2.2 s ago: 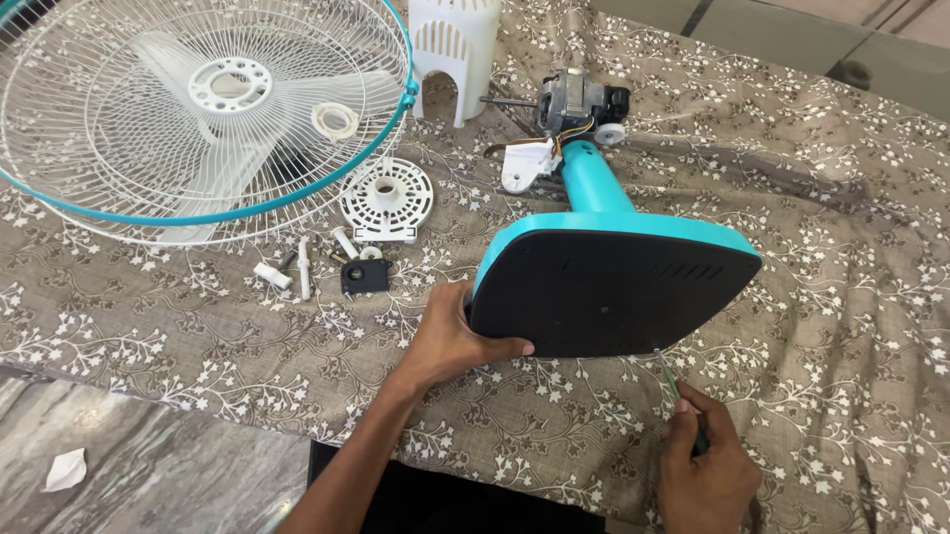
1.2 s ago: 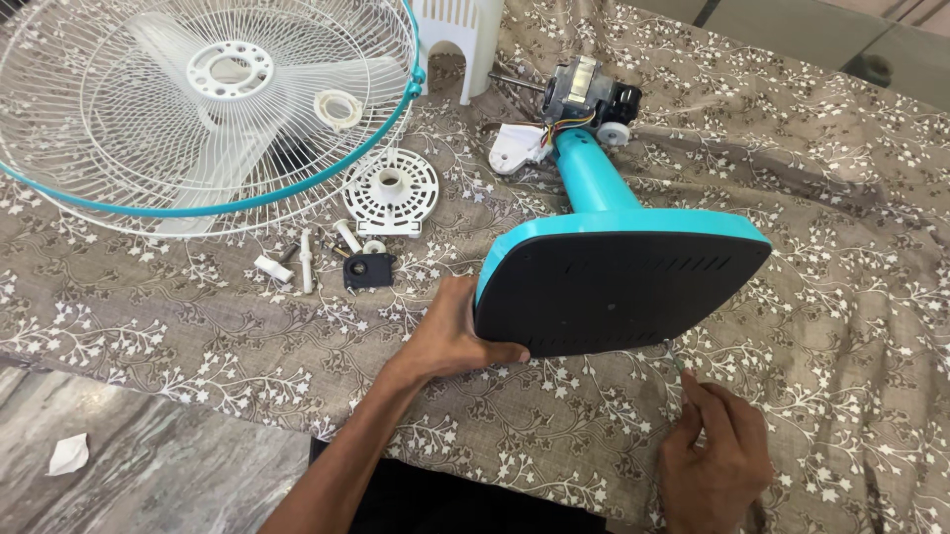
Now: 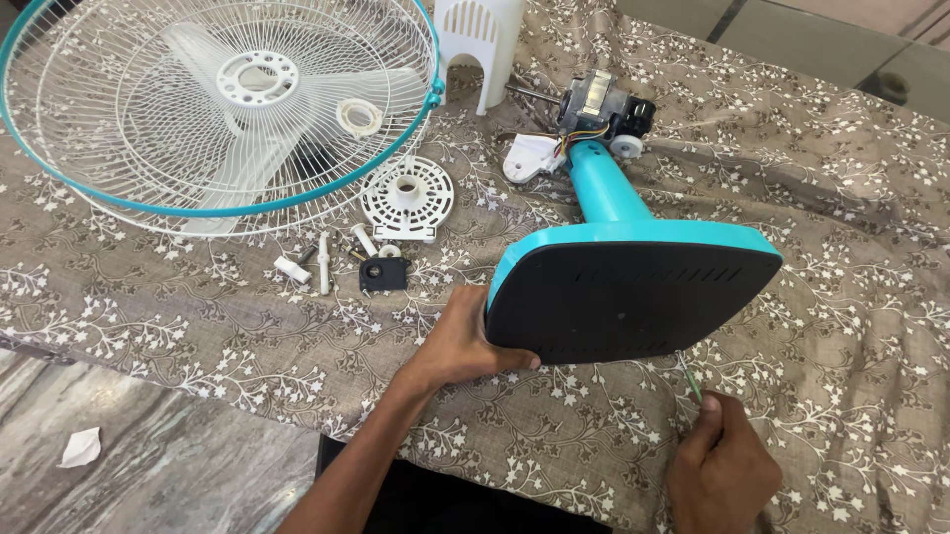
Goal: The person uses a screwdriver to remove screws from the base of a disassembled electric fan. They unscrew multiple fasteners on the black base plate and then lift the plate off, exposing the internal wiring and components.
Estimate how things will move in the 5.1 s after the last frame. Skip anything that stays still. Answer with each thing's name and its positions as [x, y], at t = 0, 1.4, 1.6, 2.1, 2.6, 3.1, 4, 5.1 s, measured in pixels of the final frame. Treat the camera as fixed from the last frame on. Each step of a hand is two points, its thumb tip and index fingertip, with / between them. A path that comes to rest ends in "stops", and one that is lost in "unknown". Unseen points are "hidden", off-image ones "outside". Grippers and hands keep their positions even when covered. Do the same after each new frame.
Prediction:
green-handled screwdriver: [698, 395] [702, 400] [711, 416] [706, 411] [702, 404] [703, 406] [706, 417] [704, 407]
right hand: [711, 397]/[707, 391] [713, 401]/[719, 396] [705, 407]/[715, 411] [700, 404]/[718, 400] [714, 403]/[712, 404] [719, 404]/[713, 405] [691, 409]/[709, 407] [703, 402]/[702, 399]

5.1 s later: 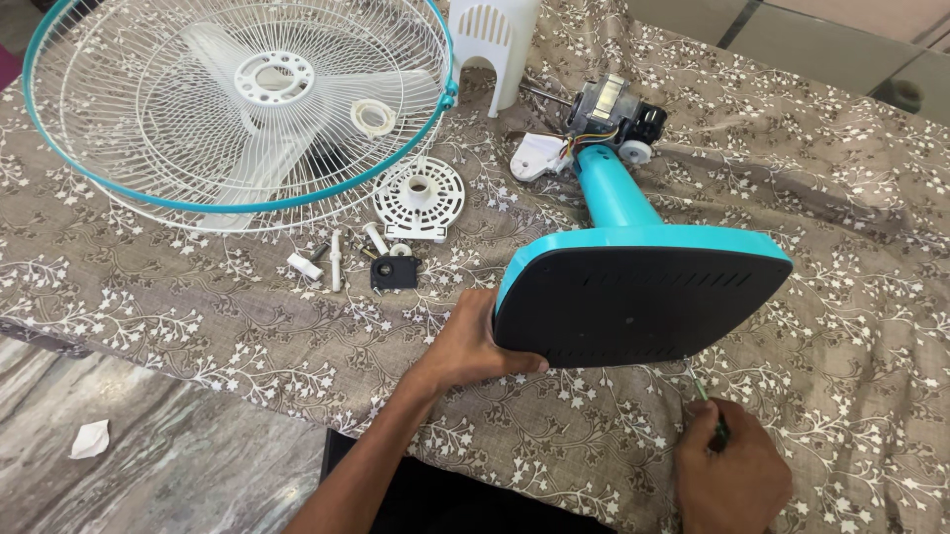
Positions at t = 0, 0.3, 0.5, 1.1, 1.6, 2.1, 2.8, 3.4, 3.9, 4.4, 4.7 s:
green-handled screwdriver: [710, 409] [689, 399] [707, 412] [723, 399] [713, 397] [722, 417] [571, 404] [578, 393] [584, 427] stops
small metal screw: hidden hidden hidden [686, 365] [682, 365] [690, 378] [530, 382] [364, 283] hidden hidden hidden
left hand: [537, 373]/[536, 318] [537, 372]/[536, 317] [534, 374]/[534, 325] [535, 376]/[532, 329] [535, 375]/[532, 327] [539, 377]/[531, 327] [517, 382]/[521, 374] [359, 283]/[358, 282] [442, 310]/[433, 289] [547, 355]/[492, 290] [544, 366]/[496, 293]
right hand: [709, 404]/[708, 401] [681, 406]/[701, 404] [696, 400]/[714, 405] [686, 373]/[698, 373] [677, 366]/[692, 373] [686, 379]/[695, 378] [533, 384]/[525, 384] [561, 384]/[567, 372] [643, 364]/[690, 363] [681, 324]/[787, 290] [684, 317]/[782, 293]

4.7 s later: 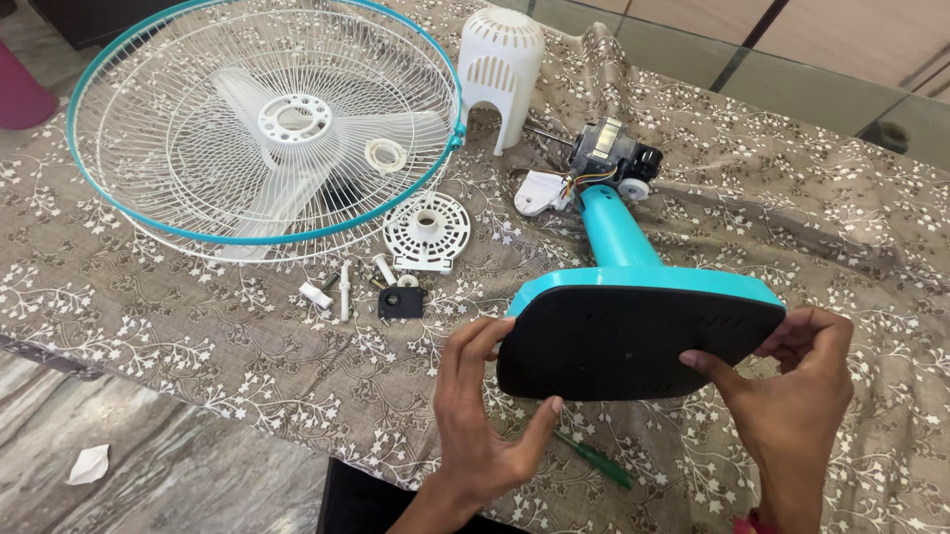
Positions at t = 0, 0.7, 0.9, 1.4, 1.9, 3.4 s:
black base plate: [635, 343] [658, 384] [664, 408] [695, 435] [851, 438] [771, 370]
left hand: [554, 396]/[509, 324] [546, 406]/[520, 337] [532, 410]/[528, 374] [528, 423]/[527, 404] [519, 397]/[519, 386] [505, 357]/[493, 330]
right hand: [689, 350]/[783, 328] [706, 400]/[760, 374] [716, 421]/[752, 400] [775, 448]/[780, 447] [869, 458]/[881, 449] [751, 474]/[751, 418]

